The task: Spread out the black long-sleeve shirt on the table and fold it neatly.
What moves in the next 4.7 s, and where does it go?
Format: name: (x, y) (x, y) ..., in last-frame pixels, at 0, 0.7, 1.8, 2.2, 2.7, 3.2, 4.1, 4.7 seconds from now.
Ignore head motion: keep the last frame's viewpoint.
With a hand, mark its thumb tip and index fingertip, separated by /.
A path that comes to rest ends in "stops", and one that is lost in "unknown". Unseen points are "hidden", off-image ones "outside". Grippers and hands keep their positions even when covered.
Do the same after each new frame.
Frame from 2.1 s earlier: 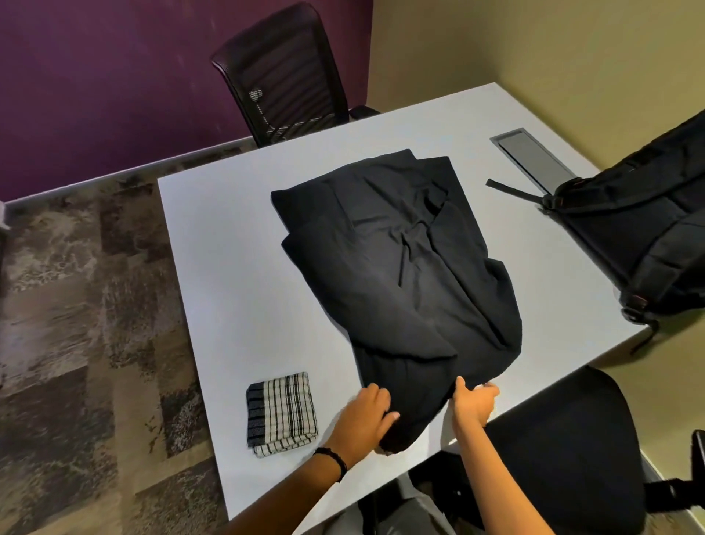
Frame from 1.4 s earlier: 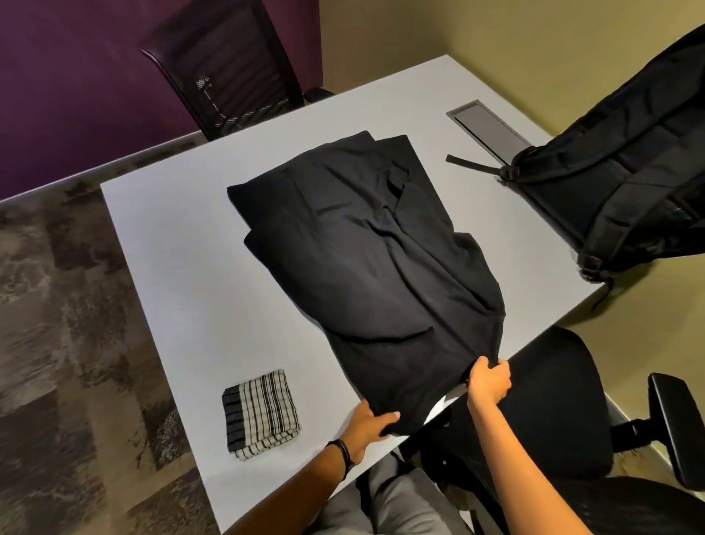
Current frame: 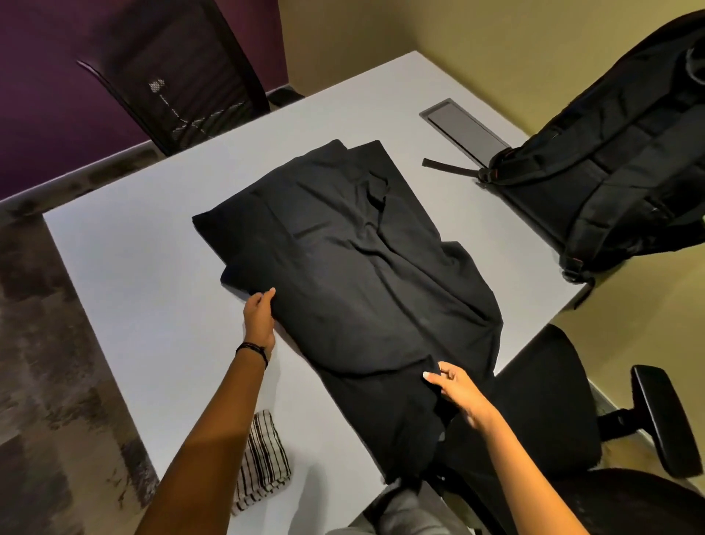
black long-sleeve shirt: (358, 292) (356, 291) (361, 303) (360, 304) (365, 295) (366, 282) (376, 276) (384, 270)
left hand: (275, 290)/(278, 291) (276, 258)/(241, 251) (332, 367)/(319, 353) (319, 362)/(295, 351) (379, 344)/(370, 311) (393, 302)/(388, 272) (388, 215)/(387, 204) (371, 180)/(376, 176)
right hand: (416, 372)/(425, 378) (413, 393)/(409, 392) (421, 398)/(439, 410) (441, 379)/(438, 388) (501, 322)/(501, 313) (476, 282)/(478, 288) (502, 283)/(503, 289) (511, 290)/(509, 300)

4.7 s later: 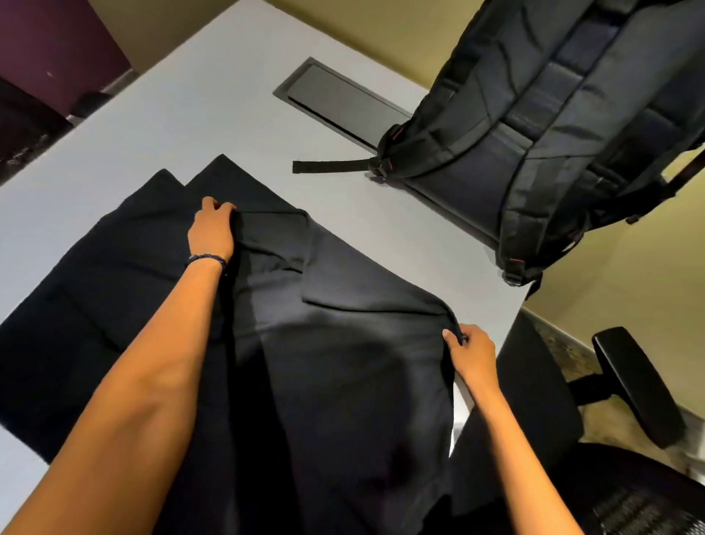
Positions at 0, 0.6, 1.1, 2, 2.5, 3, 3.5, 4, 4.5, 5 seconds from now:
black long-sleeve shirt: (270, 359) (257, 362) (255, 383) (232, 436) (219, 471) (218, 476) (214, 457) (212, 450) (218, 443) (220, 444)
left hand: (219, 224)/(228, 213) (186, 207)/(199, 204) (203, 223)/(198, 246) (80, 341)/(90, 311) (37, 415)/(45, 380) (40, 440)/(49, 407) (61, 386)/(69, 346) (33, 382)/(42, 352) (59, 375)/(70, 336) (5, 400)/outside
right hand: (446, 328)/(447, 340) (466, 320)/(463, 315) (463, 345)/(461, 348) (418, 490)/(415, 461) outside outside (334, 450)/(324, 452) (312, 449)/(316, 416) (317, 456)/(319, 416) (318, 446)/(316, 414)

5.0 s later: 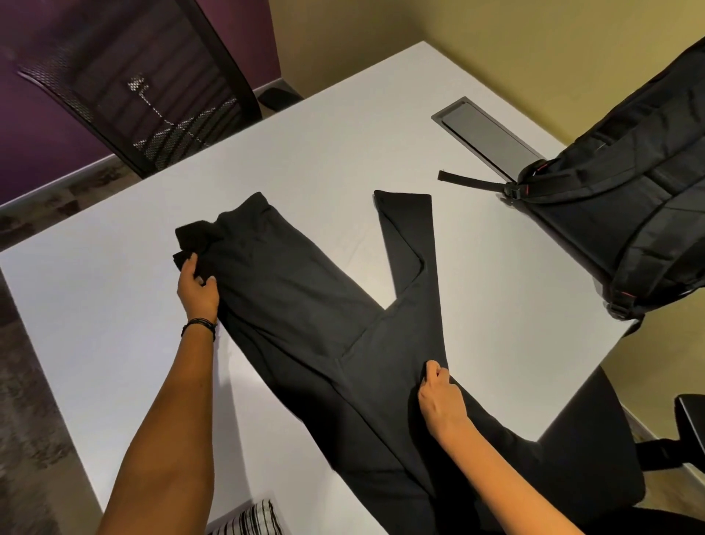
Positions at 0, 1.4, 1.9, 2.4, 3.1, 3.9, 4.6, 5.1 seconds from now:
black long-sleeve shirt: (350, 364) (346, 360) (345, 357) (345, 359) (354, 369) (359, 391) (365, 385) (363, 373)
left hand: (213, 281)/(196, 258) (304, 262)/(284, 235) (265, 255)/(247, 235) (335, 278)/(338, 278) (345, 350)/(335, 357) (316, 384)/(313, 373) (376, 393)/(362, 353) (373, 347)/(351, 311)

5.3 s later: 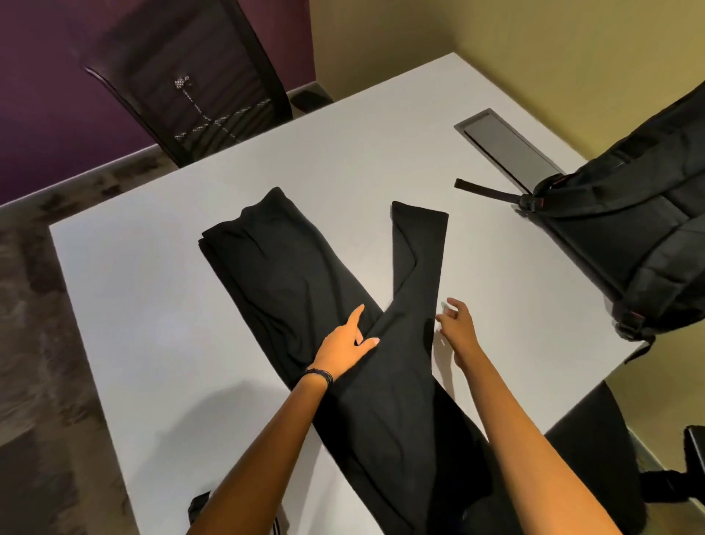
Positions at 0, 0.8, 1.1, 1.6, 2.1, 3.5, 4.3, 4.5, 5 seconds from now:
black long-sleeve shirt: (363, 362) (359, 355) (357, 356) (357, 344) (357, 341) (324, 335) (348, 375) (353, 384) (355, 388)
left hand: (377, 337)/(361, 304) (327, 359)/(302, 361) (313, 381)/(292, 382) (349, 291)/(347, 276) (361, 267)/(348, 262) (284, 313)/(254, 283) (314, 372)/(291, 354) (312, 349)/(311, 368) (299, 387)/(289, 398)
right hand: (437, 314)/(446, 300) (417, 287)/(420, 297) (411, 283)/(411, 290) (414, 260)/(410, 247) (411, 242)/(413, 234) (330, 251)/(319, 231) (391, 387)/(409, 391) (409, 396)/(430, 397) (411, 401)/(431, 413)

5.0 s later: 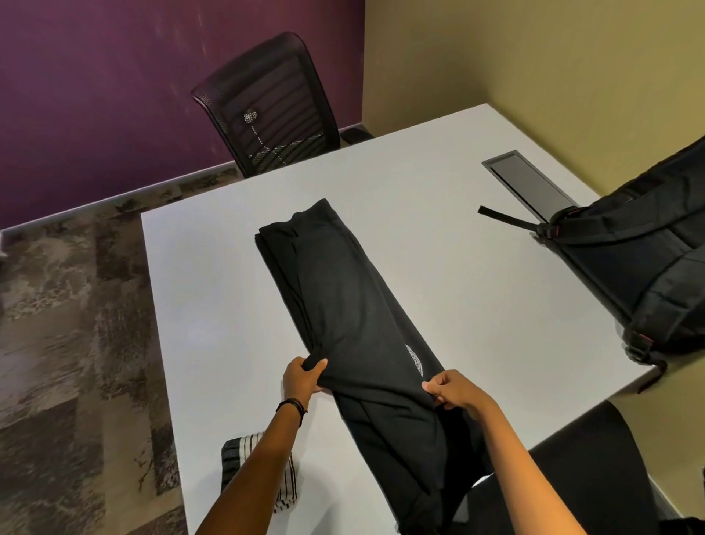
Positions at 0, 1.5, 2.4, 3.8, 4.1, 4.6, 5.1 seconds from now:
black long-sleeve shirt: (374, 366) (370, 361) (354, 340) (339, 300) (342, 298) (361, 329) (385, 378)
left hand: (326, 361)/(317, 369) (362, 360)/(362, 332) (318, 318)/(299, 298) (277, 209)/(273, 211) (278, 201)/(274, 203) (307, 269)/(303, 260) (333, 379)/(339, 363)
right hand: (423, 385)/(440, 393) (407, 368)/(398, 351) (374, 323)/(377, 304) (332, 207)/(332, 204) (341, 194)/(339, 187) (376, 240)/(371, 228) (429, 351)/(419, 342)

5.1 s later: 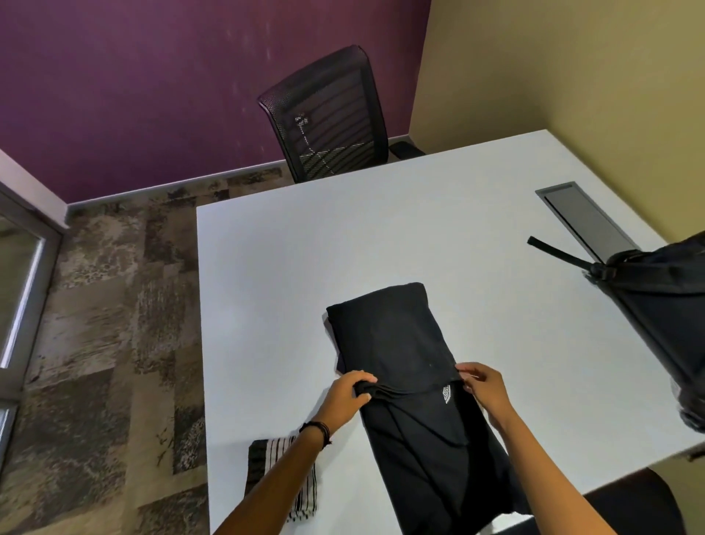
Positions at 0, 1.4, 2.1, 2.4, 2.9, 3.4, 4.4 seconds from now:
black long-sleeve shirt: (416, 403) (420, 418) (416, 411) (415, 409) (412, 387) (399, 357) (395, 344)
left hand: (364, 396)/(371, 381) (366, 406)/(378, 381) outside/(444, 498) (417, 527)/(454, 513) (401, 442)/(421, 432) (366, 363)/(369, 357) (389, 376)/(389, 339)
right hand: (463, 382)/(454, 371) (500, 416)/(498, 410) (500, 469)/(503, 466) (506, 471)/(504, 459) (507, 408)/(493, 411) (467, 328)/(452, 329) (405, 340)/(410, 314)

